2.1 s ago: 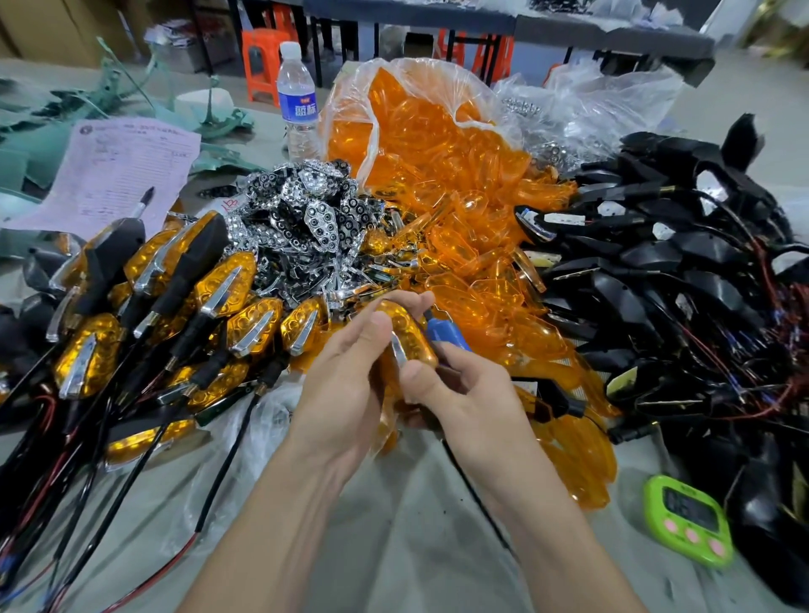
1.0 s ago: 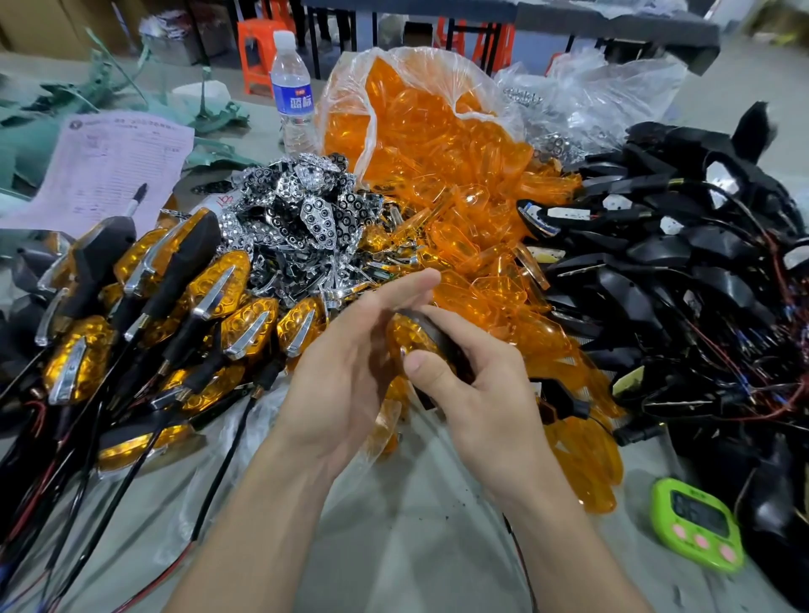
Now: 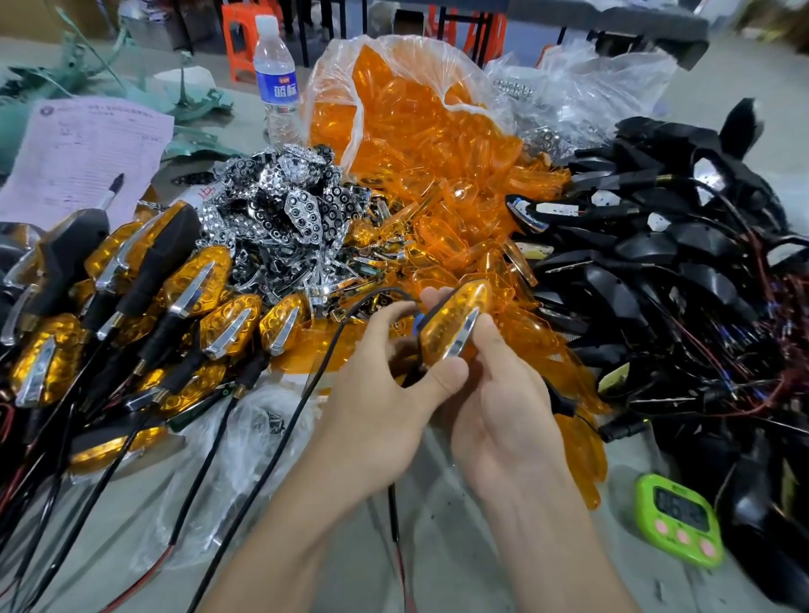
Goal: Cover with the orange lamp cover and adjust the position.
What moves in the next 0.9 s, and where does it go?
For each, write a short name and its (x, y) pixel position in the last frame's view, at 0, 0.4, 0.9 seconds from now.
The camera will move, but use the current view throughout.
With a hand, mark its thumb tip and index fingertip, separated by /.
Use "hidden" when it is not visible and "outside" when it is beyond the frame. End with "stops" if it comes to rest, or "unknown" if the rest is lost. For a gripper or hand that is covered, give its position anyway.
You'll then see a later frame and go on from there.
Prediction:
assembled turn signal light with amber cover: (451, 324) (441, 343) (439, 364)
left hand: (468, 361)/(431, 298) (442, 379)/(448, 302) (448, 387)/(466, 316)
right hand: (477, 318)/(432, 299) (455, 343)/(448, 298) (437, 393)/(444, 335)

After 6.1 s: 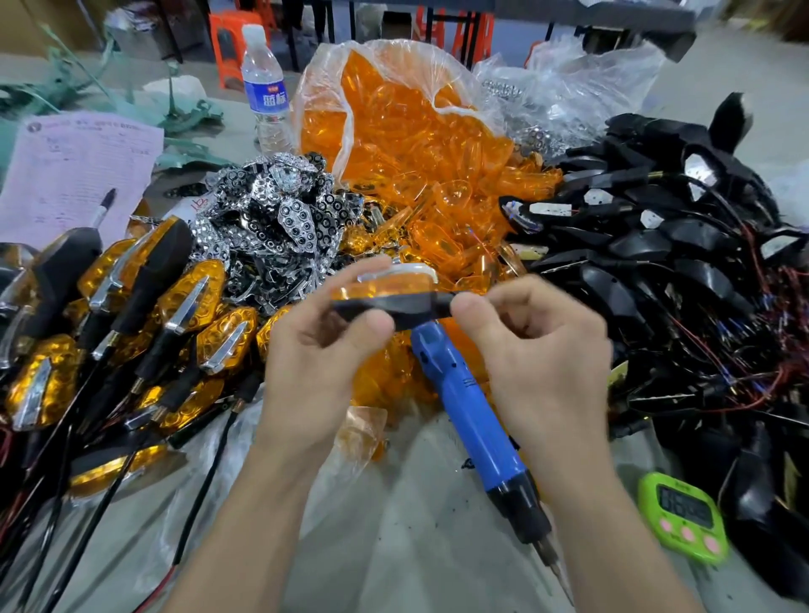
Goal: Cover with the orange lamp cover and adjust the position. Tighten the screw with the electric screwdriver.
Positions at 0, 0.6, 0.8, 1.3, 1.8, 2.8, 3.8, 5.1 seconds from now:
assembled turn signal light with amber cover: (392, 298) (346, 309) (333, 317) (214, 373) (208, 398) (318, 386) (314, 343) (366, 399)
blue electric screwdriver: (478, 423) (478, 423) (478, 423) (478, 423) (478, 423) hidden (459, 375) (558, 217)
left hand: (402, 303)/(390, 259) (338, 276)/(350, 265) (331, 283)/(341, 276) (188, 324)/(222, 309) (190, 343)/(235, 336) (306, 336)/(345, 340) (310, 290)/(350, 293) (347, 358)/(376, 376)
right hand: (462, 293)/(467, 308) (359, 344)/(350, 342) (339, 346)/(330, 362) (320, 401)/(283, 417) (282, 428)/(283, 444) (326, 340)/(337, 370) (452, 407)/(477, 374) (449, 240)/(488, 206)

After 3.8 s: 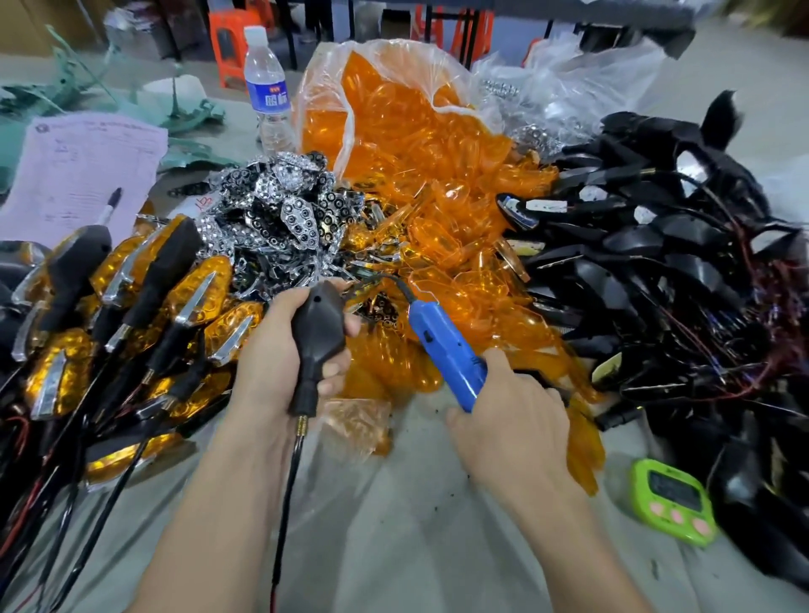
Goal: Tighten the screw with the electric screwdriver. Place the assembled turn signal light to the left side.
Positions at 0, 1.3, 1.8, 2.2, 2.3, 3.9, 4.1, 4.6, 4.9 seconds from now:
assembled turn signal light with amber cover: (317, 335) (368, 390) (354, 391) (348, 382) (347, 382) (215, 328) (21, 198) (88, 227) (86, 228)
blue electric screwdriver: (458, 367) (548, 211) (500, 207) (511, 209) (513, 210) hidden (425, 333) (396, 347) (410, 383)
left hand: (313, 285)/(351, 287) (348, 350)/(377, 368) (344, 354)/(370, 372) (338, 351)/(361, 366) (336, 348)/(359, 364) (188, 286)/(224, 301) (72, 193)/(84, 190) (102, 236)/(50, 188) (86, 236)/(77, 202)
right hand: (451, 397)/(475, 365) (447, 235)/(483, 202) (381, 265)/(411, 228) unknown

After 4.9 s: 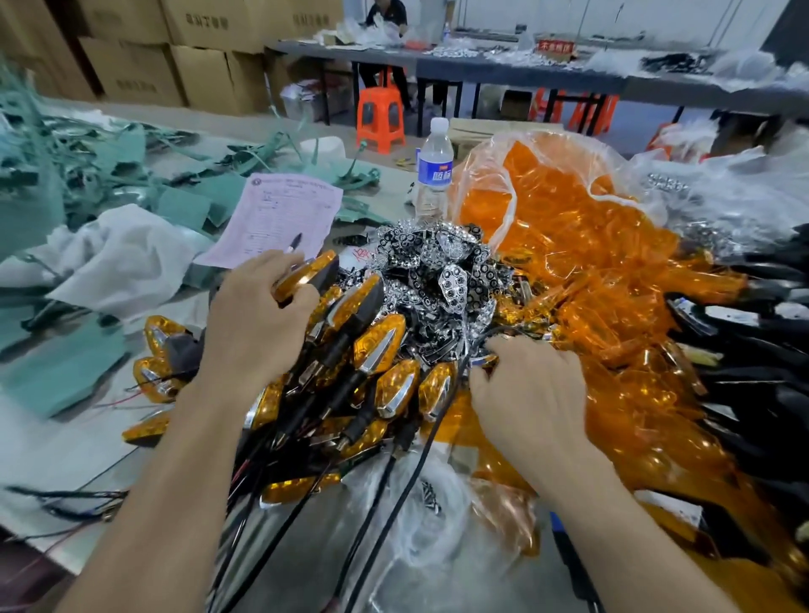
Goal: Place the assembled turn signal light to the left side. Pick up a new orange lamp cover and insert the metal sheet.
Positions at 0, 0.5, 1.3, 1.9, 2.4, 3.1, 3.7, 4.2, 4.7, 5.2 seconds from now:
orange lamp cover: hidden hidden hidden hidden (568, 358) (470, 361) (521, 387) (550, 376) (548, 374) (551, 388)
narrow chrome trim strip: hidden hidden hidden hidden hidden (491, 331) (596, 372) (584, 415) (581, 394) (574, 409)
perforated chrome reflector plate: hidden hidden (607, 389) hidden hidden (636, 386) stops
left hand: (307, 283)/(303, 253) (402, 309)/(407, 293) (535, 383)/(549, 366) (535, 356)/(545, 345) (562, 374)/(588, 354) (470, 360)/(478, 361) (518, 391)/(532, 382) (557, 395)/(578, 381) (550, 397)/(575, 381) (552, 411)/(579, 396)
right hand: (472, 355)/(481, 357) (445, 316)/(435, 265) (581, 402)/(578, 367) (577, 400)/(577, 384) (588, 332)/(573, 364) (500, 358)/(483, 359) (580, 383)/(588, 356) (566, 429)/(567, 389) (577, 427)/(577, 377) (571, 438)/(585, 390)

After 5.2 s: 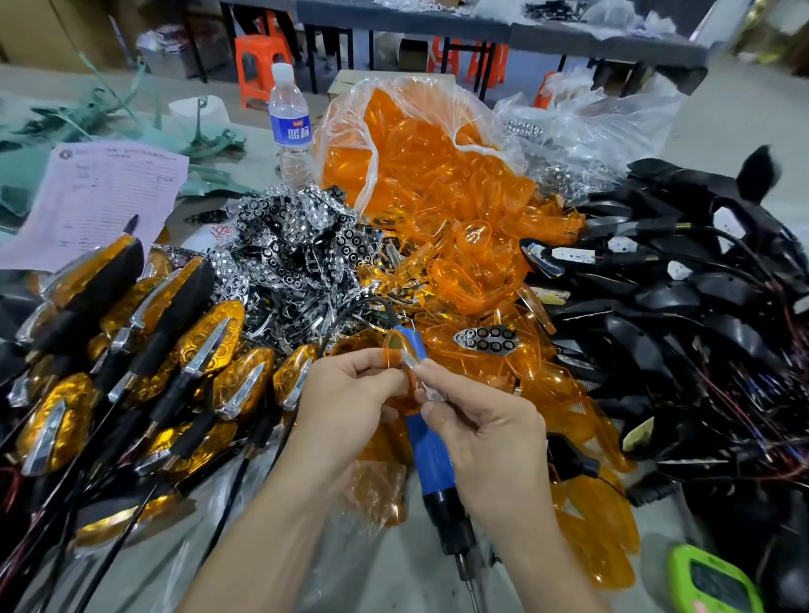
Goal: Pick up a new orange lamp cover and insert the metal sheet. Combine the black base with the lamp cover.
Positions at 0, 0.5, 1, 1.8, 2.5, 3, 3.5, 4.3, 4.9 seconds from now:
orange lamp cover: (401, 356) (397, 367) (406, 362) (397, 371) (379, 380) hidden hidden (358, 421) hidden
narrow chrome trim strip: (420, 375) (419, 384) (418, 378) (404, 389) hidden hidden hidden (353, 427) hidden
perforated chrome reflector plate: (488, 339) (488, 339) (488, 339) (488, 339) (470, 343) (459, 379) (424, 382) (414, 374) (405, 368)
black lamp base with white LED board: hidden hidden hidden hidden hidden hidden hidden (419, 308) (436, 346)
left hand: (407, 379)/(425, 361) (406, 383)/(419, 371) (404, 348)/(412, 349) (418, 368)/(399, 325) (404, 377)/(380, 337) (433, 368)/(455, 347) (412, 356)/(422, 333) (480, 369)/(488, 367) (439, 358)/(423, 320)
right hand: (425, 403)/(421, 356) (415, 408)/(416, 364) (411, 402)/(434, 343) (425, 403)/(422, 380) (467, 363)/(471, 324) (545, 347)/(554, 306) (658, 340)/(650, 265) (451, 329)/(400, 263) (450, 333)/(421, 333)

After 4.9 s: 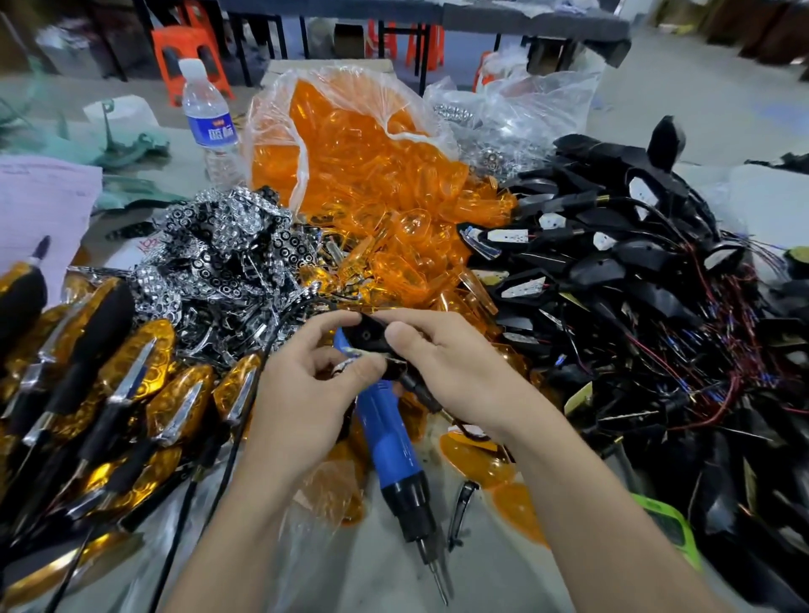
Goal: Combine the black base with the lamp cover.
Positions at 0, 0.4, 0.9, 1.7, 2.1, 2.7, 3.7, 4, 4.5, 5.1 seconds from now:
perforated chrome reflector plate: (346, 368) (295, 348) (286, 335) (334, 344) (334, 350) (335, 399) (336, 385) (346, 379) (367, 377) (376, 367)
black lamp base with white LED board: (377, 341) (365, 356) (358, 346) (381, 352) (382, 360) (381, 355) (394, 353) (389, 357) (400, 357) (401, 367)
left hand: (378, 354)/(361, 317) (342, 331)/(338, 328) (322, 318)/(328, 339) (369, 326)/(383, 330) (363, 331)/(389, 353) (358, 340)/(384, 334) (358, 317)/(376, 306) (364, 353)/(382, 319) (385, 352)/(387, 326) (387, 332)/(389, 309)
right hand: (389, 327)/(360, 330) (381, 373)/(355, 335) (392, 381)/(369, 329) (382, 358)/(370, 344) (384, 338)/(363, 352) (396, 371)/(373, 334) (402, 351)/(384, 337) (400, 356)/(379, 369) (411, 351)/(384, 367) (411, 352)/(394, 390)

